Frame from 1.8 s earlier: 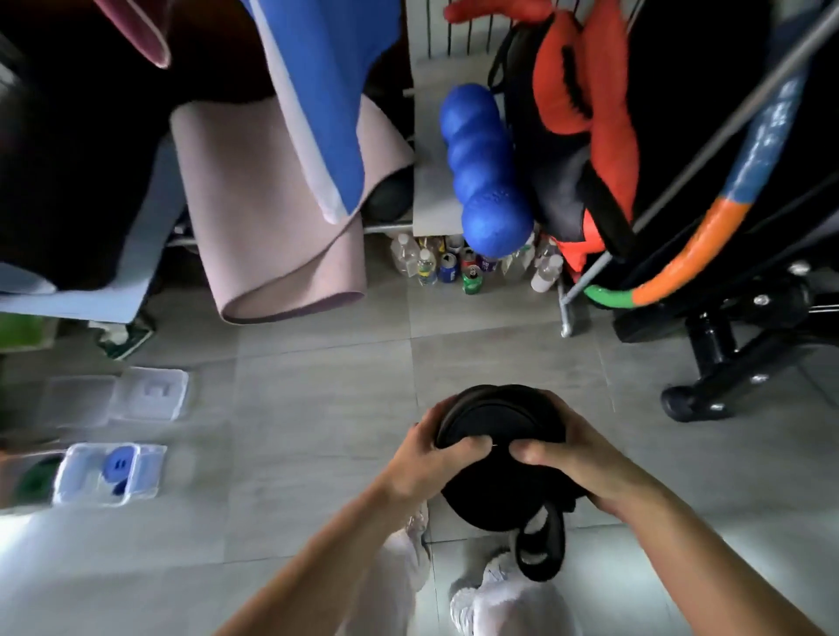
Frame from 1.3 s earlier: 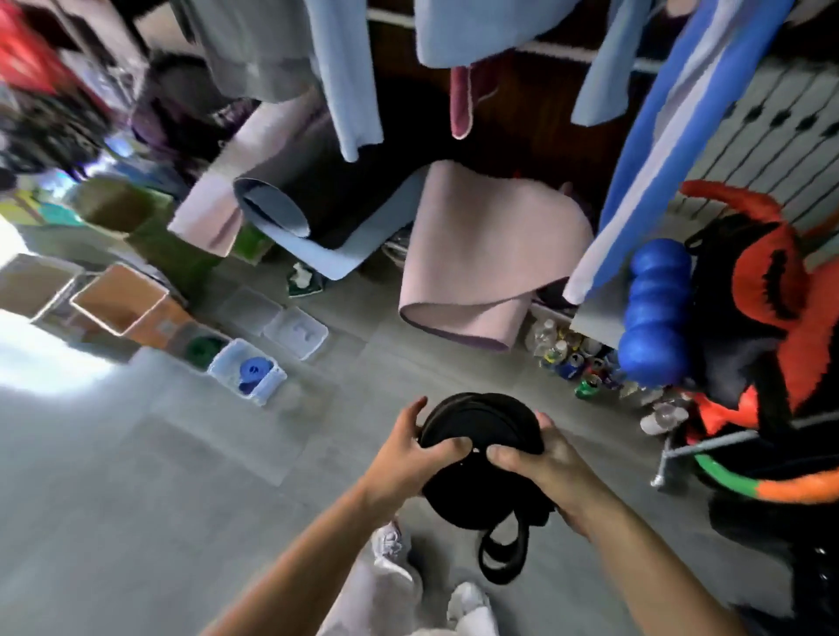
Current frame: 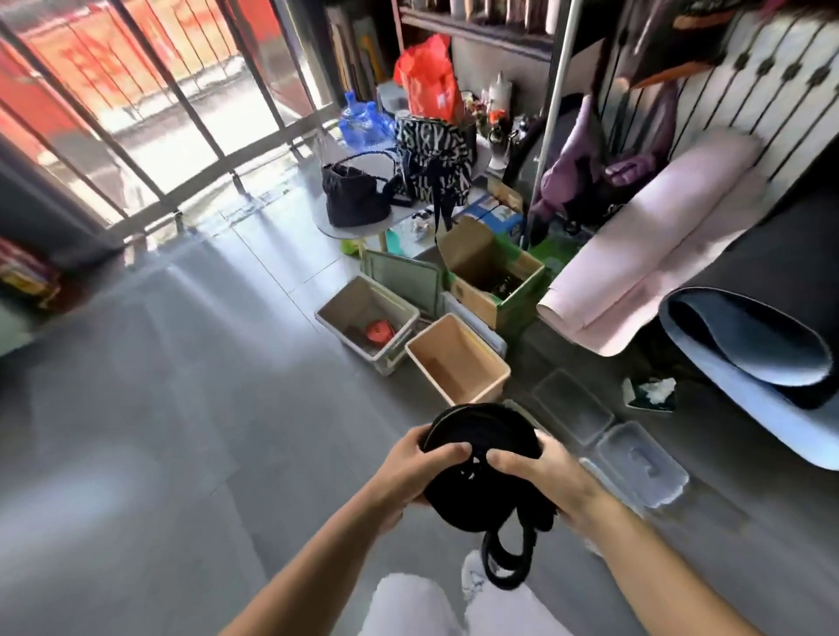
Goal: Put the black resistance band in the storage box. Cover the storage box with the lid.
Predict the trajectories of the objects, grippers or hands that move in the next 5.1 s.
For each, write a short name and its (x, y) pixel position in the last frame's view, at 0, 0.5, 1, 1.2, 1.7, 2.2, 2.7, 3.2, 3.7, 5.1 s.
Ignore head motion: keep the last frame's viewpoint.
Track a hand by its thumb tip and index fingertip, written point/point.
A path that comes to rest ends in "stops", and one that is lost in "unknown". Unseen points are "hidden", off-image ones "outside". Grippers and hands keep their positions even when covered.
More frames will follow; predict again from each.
black resistance band: (481, 468) (411, 323) (448, 348) (455, 359) (456, 376) (450, 370) stops
green lid with white handle: (402, 279) (402, 279) (402, 279) (402, 279) (402, 279) (402, 279) (402, 279) (394, 279) (370, 291) (364, 305)
left hand: (472, 448)/(476, 441) (406, 306)/(410, 310) (447, 335)/(445, 341) (456, 347)/(452, 351) (462, 367)/(452, 369) (419, 319)/(414, 324) (380, 265)/(376, 250) (370, 251)/(368, 247) (335, 268)/(331, 272) (327, 286)/(324, 297)
right hand: (486, 462)/(481, 440) (412, 316)/(423, 320) (450, 343)/(458, 348) (458, 352)/(466, 359) (461, 365)/(482, 379) (427, 313)/(430, 315) (422, 278)/(440, 266) (427, 278)/(433, 279) (402, 307)/(409, 302) (393, 316)/(415, 314)

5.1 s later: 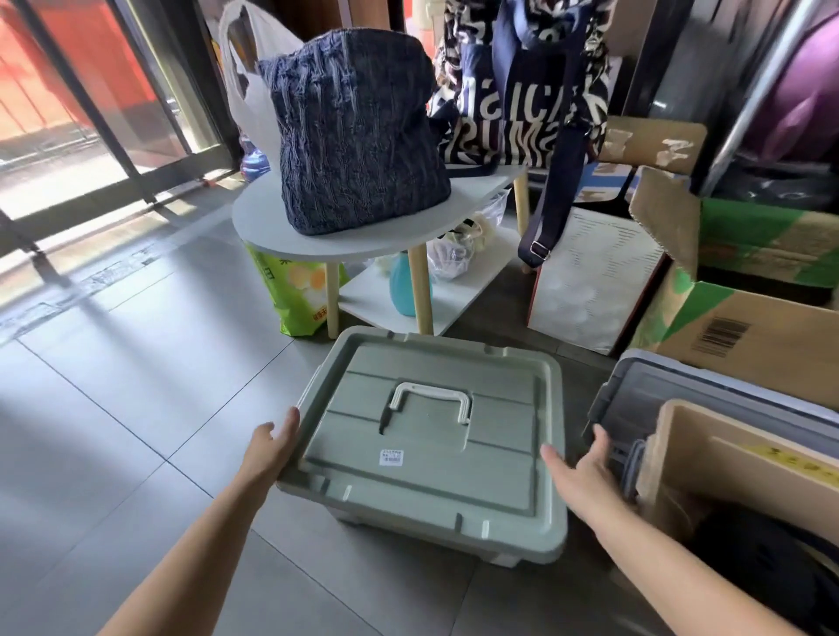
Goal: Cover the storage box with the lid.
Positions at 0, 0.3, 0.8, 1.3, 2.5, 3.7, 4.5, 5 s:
green lid with white handle: (426, 435) (429, 437) (430, 424) (416, 404) (416, 404) (416, 404) (416, 404) hidden
blue-gray lid with handle: (714, 397) (714, 397) (714, 397) (735, 409) (793, 567) (761, 513) (728, 493) (728, 493)
left hand: (301, 407)/(287, 439) (313, 412)/(319, 435) (317, 396)/(299, 414) (607, 371)/(584, 341) (658, 528)/(652, 517) (650, 446)/(628, 439) outside outside
right hand: (543, 446)/(592, 423) (541, 439)/(569, 473) (546, 426)/(563, 448) (816, 405)/(828, 390) outside outside outside outside

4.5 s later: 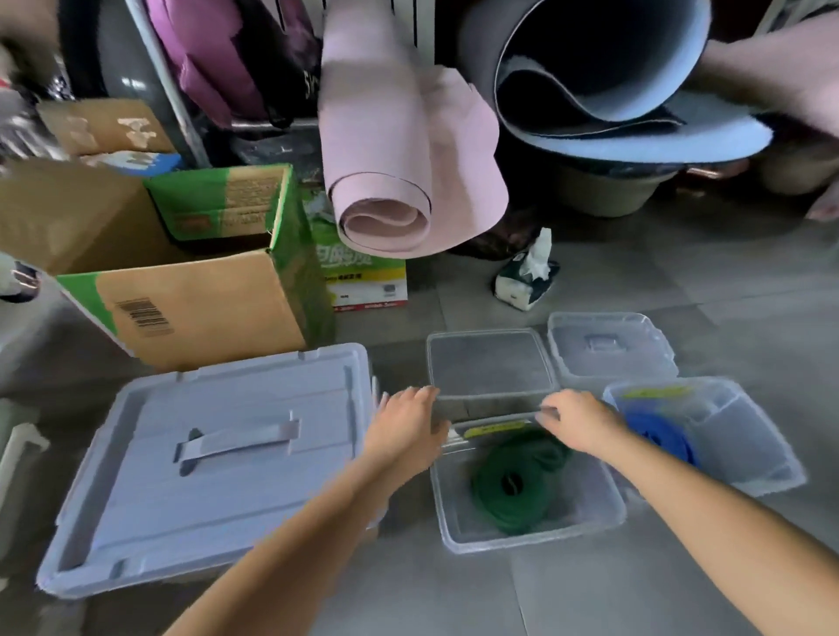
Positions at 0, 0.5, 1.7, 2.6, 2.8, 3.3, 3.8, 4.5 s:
flat clear plastic lid: (489, 363) (490, 363) (517, 475) (513, 476) (499, 468) (494, 457) (481, 456) (474, 457)
left hand: (447, 413)/(435, 381) (466, 453)/(440, 421) (443, 427)/(432, 424) (431, 469)/(411, 447) (418, 457)/(412, 435) (492, 476)/(455, 433) (503, 466)/(480, 426) (528, 428)/(510, 397)
right hand: (537, 411)/(544, 415) (537, 396)/(535, 381) (563, 420)/(577, 396) (600, 474)/(596, 441) (581, 457)/(575, 434) (576, 462)/(578, 450) (567, 449)/(561, 432) (540, 412)/(539, 386)

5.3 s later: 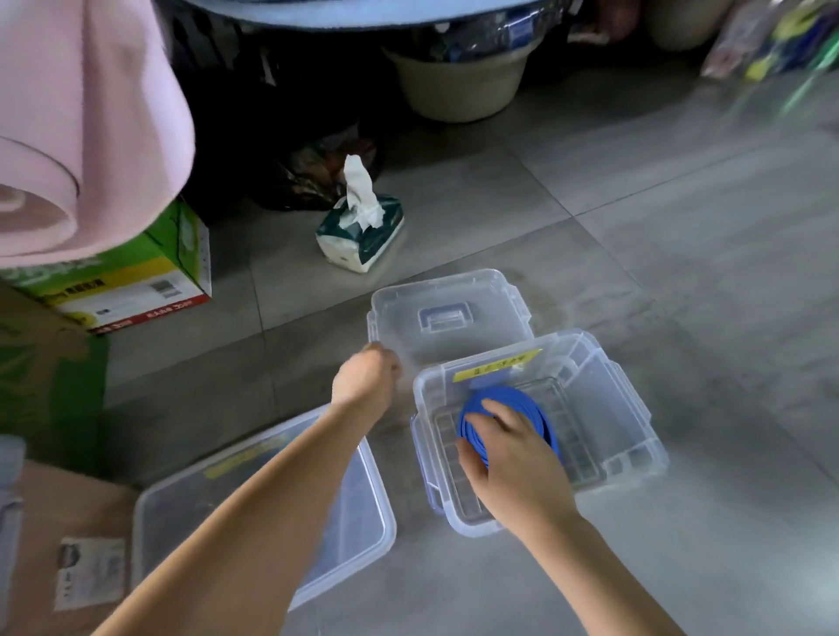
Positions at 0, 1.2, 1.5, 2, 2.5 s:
clear lid with blue handle: (448, 319) (531, 410) (521, 416) (520, 410) (520, 405)
blue resistance band: (505, 417) (502, 446) stops
left hand: (391, 368)/(395, 366) (466, 404)/(454, 375) (444, 403)/(444, 393) (460, 430)/(436, 430) (456, 433)/(409, 388)
right hand: (462, 441)/(468, 436) (645, 400)/(661, 448) (624, 406)/(637, 406) (613, 401)/(627, 388) (617, 393)/(639, 374)

